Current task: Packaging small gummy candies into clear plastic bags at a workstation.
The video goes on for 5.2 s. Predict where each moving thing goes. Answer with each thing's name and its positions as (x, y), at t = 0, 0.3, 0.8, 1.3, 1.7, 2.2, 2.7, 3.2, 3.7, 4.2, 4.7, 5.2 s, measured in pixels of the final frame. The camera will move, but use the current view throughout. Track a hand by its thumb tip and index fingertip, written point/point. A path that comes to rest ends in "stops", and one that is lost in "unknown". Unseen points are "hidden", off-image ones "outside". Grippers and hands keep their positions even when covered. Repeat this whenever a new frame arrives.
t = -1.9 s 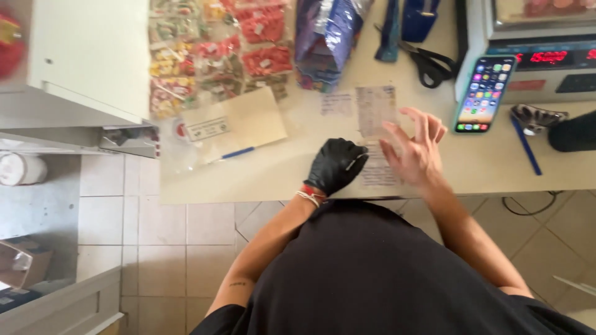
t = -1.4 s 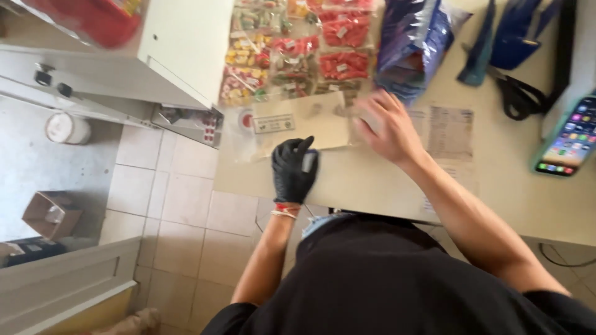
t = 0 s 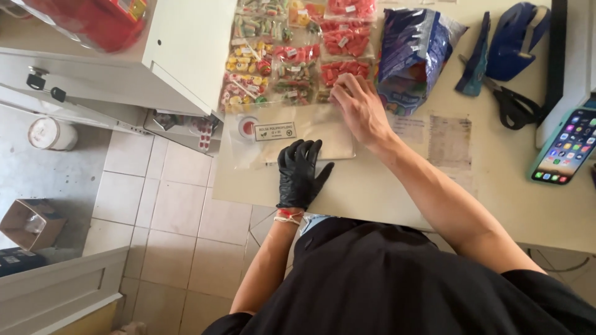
small clear plastic bag: (312, 128) (317, 135) (329, 115) (424, 130) (456, 138) (456, 145) (449, 137) (469, 138) (483, 138) (472, 134) (467, 138) (467, 140)
left hand: (332, 164)/(320, 141) (330, 169)/(315, 137) (326, 134)/(302, 111) (405, 168)/(407, 105) (413, 154)/(415, 147) (410, 176)/(413, 154) (399, 142)/(392, 139) (451, 133)/(457, 125) (470, 153)/(473, 138) (456, 130)/(456, 134) (433, 137)/(428, 121) (440, 139)/(433, 127)
right hand: (329, 99)/(336, 100) (329, 118)/(335, 102) (349, 104)/(347, 77) (431, 134)/(432, 140) (499, 119)/(496, 118) (506, 118)/(504, 121) (500, 124)/(512, 114) (460, 150)/(475, 128) (463, 147)/(486, 149) (483, 141)/(491, 150) (481, 162)/(456, 150) (457, 184)/(464, 159)

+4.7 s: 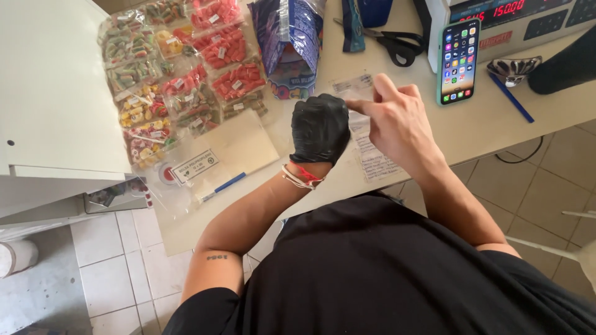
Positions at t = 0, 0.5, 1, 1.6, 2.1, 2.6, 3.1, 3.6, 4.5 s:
small clear plastic bag: (352, 96) (359, 94) (352, 90) (346, 85) (351, 99) (357, 105) (356, 104) (369, 89) (347, 94)
left hand: (326, 107)/(315, 94) (335, 105)/(325, 97) (332, 97)/(323, 92) (330, 111)/(341, 94) (285, 89)/(301, 81) (279, 35)/(305, 28) (303, 18)/(311, 21) (316, 34)/(304, 25) (333, 114)/(337, 82)
right hand: (374, 111)/(349, 110) (371, 137)/(369, 112) (364, 119)/(369, 118) (370, 114)/(353, 102) (380, 119)/(358, 85) (387, 122)/(359, 95) (382, 119)/(356, 100) (395, 101)/(370, 81) (359, 107)/(336, 72)

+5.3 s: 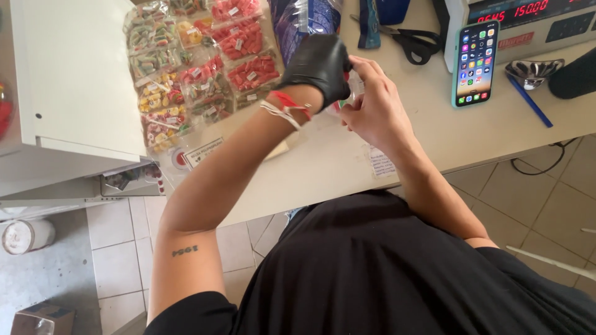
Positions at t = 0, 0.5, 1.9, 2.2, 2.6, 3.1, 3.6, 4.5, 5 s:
small clear plastic bag: (350, 95) (355, 87) (337, 111) (342, 102) (357, 99) (355, 100) (355, 101) (359, 105) (354, 96)
handful of colorful gummy candies: (343, 102) (351, 87) (331, 116) (339, 114) (355, 109) (353, 110) (352, 109) (351, 117) hidden
left hand: (341, 85)/(342, 82) (341, 77)/(341, 73) (326, 107)/(329, 98) (315, 81)/(317, 72) (320, 62)/(312, 58) (316, 70)/(311, 59) (319, 71)/(318, 58) (348, 93)/(355, 85) (332, 57)/(338, 68)
right hand: (342, 106)/(344, 65) (350, 106)/(344, 59) (354, 115)/(324, 78) (361, 113)/(338, 73) (374, 113)/(349, 70) (371, 112)/(346, 68) (369, 110)/(342, 68) (362, 108)/(340, 73) (374, 105)/(355, 60)

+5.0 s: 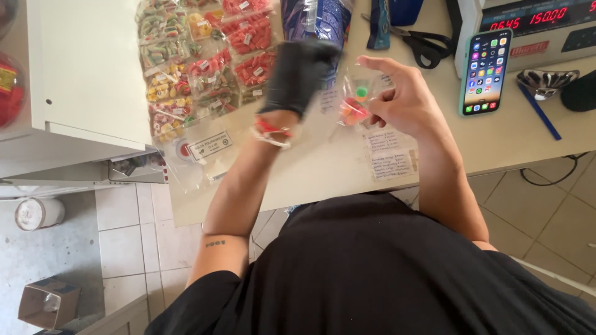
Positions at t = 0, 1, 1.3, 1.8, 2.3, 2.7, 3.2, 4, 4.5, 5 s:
small clear plastic bag: (358, 98) (362, 100) (362, 98) (360, 109) (351, 120) (372, 106) (383, 65) (375, 117) (374, 123) (379, 124)
left hand: (339, 56)/(344, 68) (371, 71)/(371, 59) (366, 85)/(371, 70) (352, 91)/(350, 93) (346, 119)/(338, 127) (359, 94)/(347, 87) (356, 71)/(360, 61) (344, 106)/(345, 93) (348, 112)/(356, 106) (347, 115)/(356, 113)
right hand: (377, 108)/(361, 61) (372, 107)/(353, 69) (369, 104)/(355, 57) (393, 98)/(368, 98) (382, 102)/(370, 105) (416, 90)/(415, 95) unknown

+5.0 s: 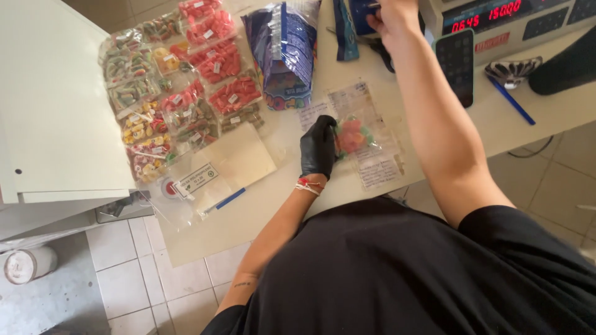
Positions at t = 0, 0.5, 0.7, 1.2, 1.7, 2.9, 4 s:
small clear plastic bag: (358, 136) (357, 139) (356, 138) (359, 137) (360, 140) (360, 149) (356, 156)
left hand: (325, 131)/(334, 128) (326, 131)/(335, 128) (326, 130)/(334, 127) (330, 129)/(336, 126) (333, 130)/(338, 123) (351, 136)/(347, 138) (355, 140)/(340, 138)
right hand: outside (377, 27)/(371, 31) (380, 30)/(379, 28) (357, 106)/(362, 113) (362, 112)/(363, 90) (373, 144)/(378, 122) (369, 133)/(368, 135)

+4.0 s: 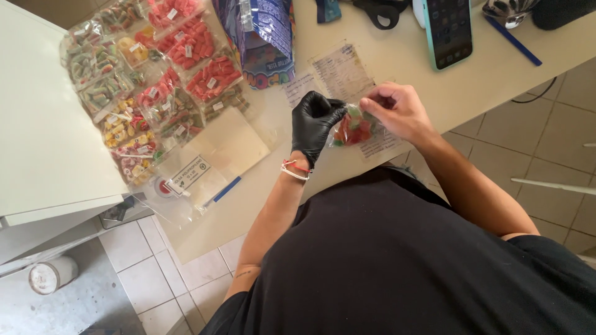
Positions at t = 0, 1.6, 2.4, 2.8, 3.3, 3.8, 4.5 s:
small clear plastic bag: (351, 127) (352, 113) (345, 110) (348, 113) (351, 109) (347, 104) (346, 97)
left hand: (348, 109)/(331, 109) (334, 97)/(331, 90) (334, 98)/(329, 92) (341, 90)/(335, 81) (340, 89)/(333, 81) (341, 83)/(333, 81) (329, 71)/(321, 66)
right hand: (362, 100)/(361, 102) outside (341, 32)/(341, 40) (349, 95)/(356, 89) (356, 83)/(364, 69) (346, 88)/(347, 86) (350, 77)/(347, 82)

